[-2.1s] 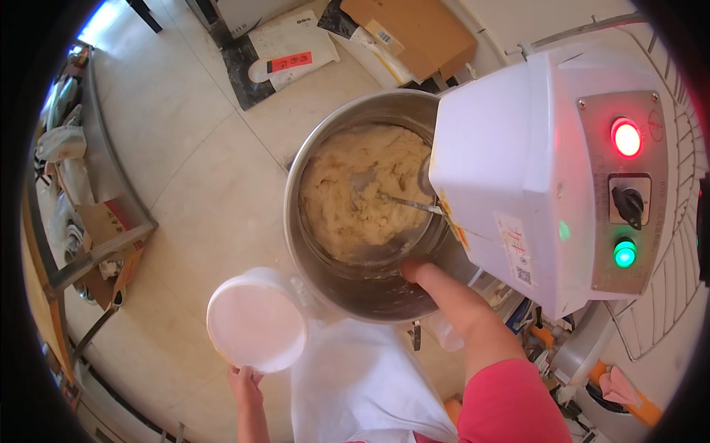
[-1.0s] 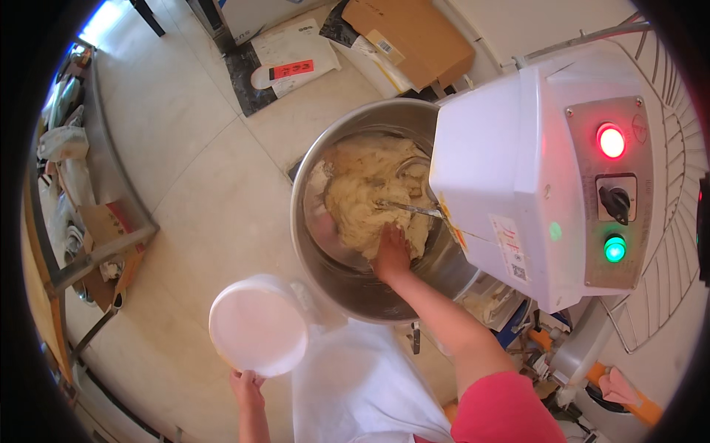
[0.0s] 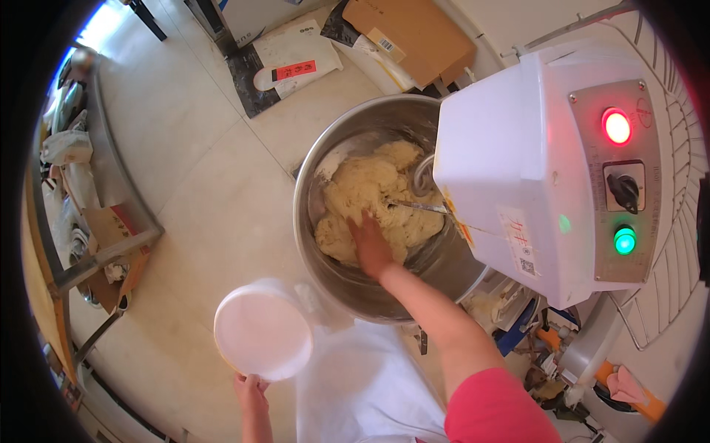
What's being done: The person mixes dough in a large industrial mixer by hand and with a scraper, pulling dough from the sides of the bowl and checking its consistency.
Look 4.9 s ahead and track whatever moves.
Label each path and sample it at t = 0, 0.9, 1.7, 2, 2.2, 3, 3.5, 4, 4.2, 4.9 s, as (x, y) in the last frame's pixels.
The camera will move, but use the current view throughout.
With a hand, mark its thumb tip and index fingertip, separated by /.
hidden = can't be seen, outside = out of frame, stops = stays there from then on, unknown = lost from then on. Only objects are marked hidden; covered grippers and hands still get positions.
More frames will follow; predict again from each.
pale yellow dough: (375, 205) (368, 195) (374, 190) (385, 189) (379, 193) (383, 198) (381, 207) (375, 205) (370, 204) (366, 202)
right hand: (359, 241)/(353, 219) (372, 237)/(371, 210) (380, 240)/(394, 228) (376, 231)/(385, 233) (376, 251)/(378, 250) (371, 247)/(392, 224) (370, 254)/(377, 226) (388, 243)/(386, 223) (379, 261)/(381, 232) (382, 255)/(398, 239)

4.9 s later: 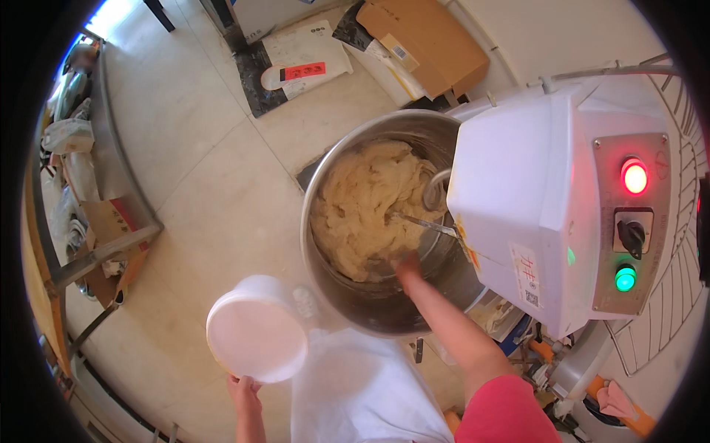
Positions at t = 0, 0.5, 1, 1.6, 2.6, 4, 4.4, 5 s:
white plastic bucket: (257, 329) (261, 330) (265, 332) (262, 332) (263, 333) (269, 346) (288, 356) (292, 356)
pale yellow dough: (369, 208) (374, 199) (385, 199) (389, 207) (381, 214) (391, 232) stops
left hand: (249, 381)/(244, 370) (250, 381)/(245, 372) (254, 381)/(249, 370) (251, 381)/(247, 371) (254, 380)/(247, 371) (246, 397)/(241, 394) (260, 405)/(254, 402) (257, 393)/(251, 396)
right hand: (383, 263)/(399, 248) (375, 250)/(377, 251) (372, 243)/(388, 240) (409, 252)/(430, 246) (387, 255)/(400, 243) (400, 289)/(404, 289) (402, 304)/(406, 298) (400, 320)/(402, 315)

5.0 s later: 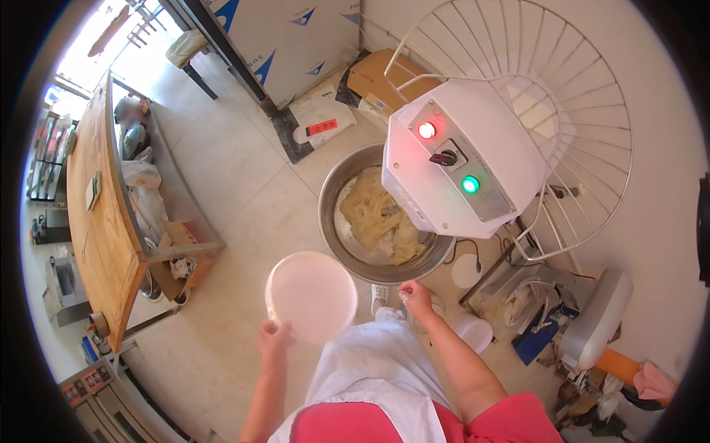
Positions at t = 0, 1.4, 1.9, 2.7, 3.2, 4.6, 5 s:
white plastic bucket: (312, 298) (302, 266) (306, 249) (311, 234) (306, 239) (297, 226) (299, 220)
left hand: (285, 323)/(281, 327) (287, 290)/(274, 291) (304, 275)/(287, 282) (308, 258)/(290, 265) (312, 270)/(293, 274) (317, 265)/(299, 264) (324, 261)/(304, 257)
right hand: (399, 293)/(401, 289) (402, 314)/(403, 311) stops

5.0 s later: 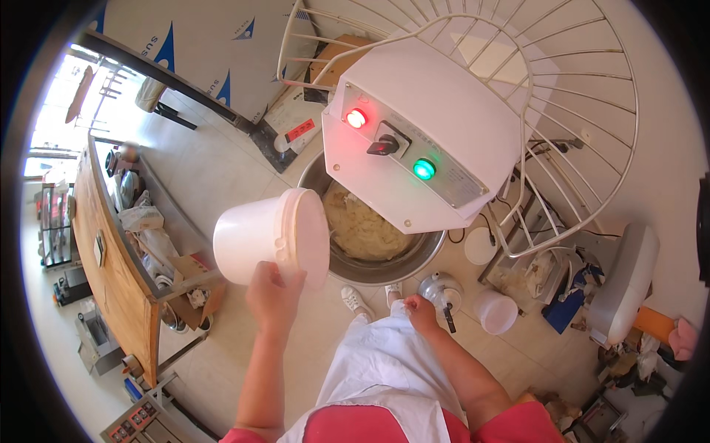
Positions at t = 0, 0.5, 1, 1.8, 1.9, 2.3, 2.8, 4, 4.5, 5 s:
white plastic bucket: (272, 238) (277, 236) (285, 240) (327, 322) (333, 323) (374, 321) (393, 291) (401, 293) stops
left hand: (299, 277)/(279, 276) (304, 275)/(282, 277) (270, 280)/(258, 287) (292, 340)/(290, 335) (297, 340)/(295, 334) (330, 336)/(321, 321) (288, 346)/(282, 338) (295, 376)/(293, 371) (286, 355)/(287, 353) (278, 337)/(279, 334)
right hand: (405, 306)/(406, 303) (405, 306)/(405, 302) (403, 306)/(403, 304) (359, 345)/(364, 333) (362, 346)/(367, 335) (392, 345)/(395, 345) (408, 304)/(413, 306) (419, 282)/(426, 268) (408, 215)/(416, 183) (417, 103)/(466, 82)

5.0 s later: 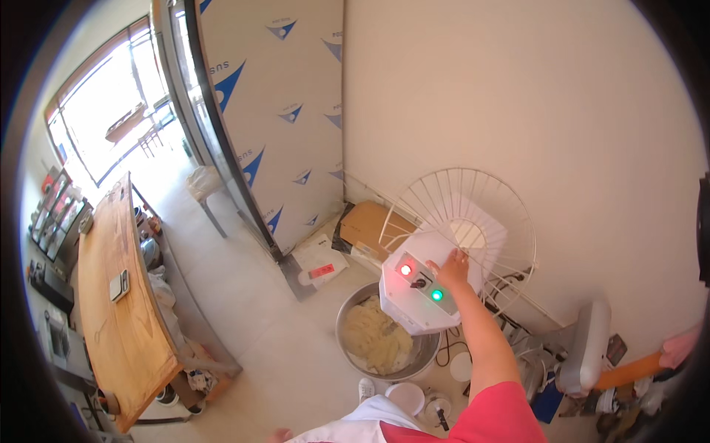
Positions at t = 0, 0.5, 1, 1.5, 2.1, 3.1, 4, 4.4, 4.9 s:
white plastic dough scraper: (467, 234) (424, 269) (379, 303) (336, 332) (400, 365) (392, 356) (369, 352) (372, 352) (387, 378)
left hand: (290, 429)/(289, 429) (309, 424)/(305, 422) (305, 404)/(302, 400) (337, 357)/(328, 330) (379, 381)/(373, 379) (377, 367)/(378, 362) (365, 363)/(367, 354) (359, 358)/(365, 345) (365, 384)/(374, 371)
right hand: (427, 264)/(456, 249) (430, 281)/(456, 257) (451, 283)/(453, 273) (347, 335)/(347, 330) (417, 329)/(397, 325) (424, 338)/(400, 318) (440, 336)/(397, 317) (440, 336)/(398, 311) (428, 327)/(394, 302)

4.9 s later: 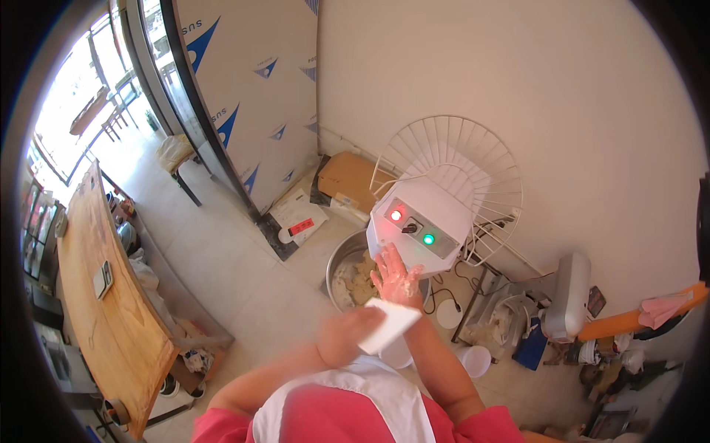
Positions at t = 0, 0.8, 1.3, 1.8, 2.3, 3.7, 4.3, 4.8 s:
pale yellow dough: (355, 281) (355, 281) (355, 281) (355, 281) (355, 281) (355, 281) (363, 295) (361, 293)
white plastic dough scraper: (388, 324) (374, 309) (362, 300) (358, 306) (366, 314) (324, 354) (320, 364) (327, 343)
left hand: (372, 333)/(379, 318) (355, 323)/(365, 305) (343, 316)/(354, 301) (337, 315)/(349, 303) (347, 319)/(359, 310) (321, 364)/(323, 363) (322, 373)/(322, 371) (327, 350)/(326, 351)
right hand: (426, 269)/(388, 246) (365, 279)/(371, 255) (353, 308)/(351, 291) (371, 309)/(361, 296) (371, 307)/(364, 296) (376, 305)/(372, 299) (369, 324)/(369, 323) (372, 325)/(371, 317)

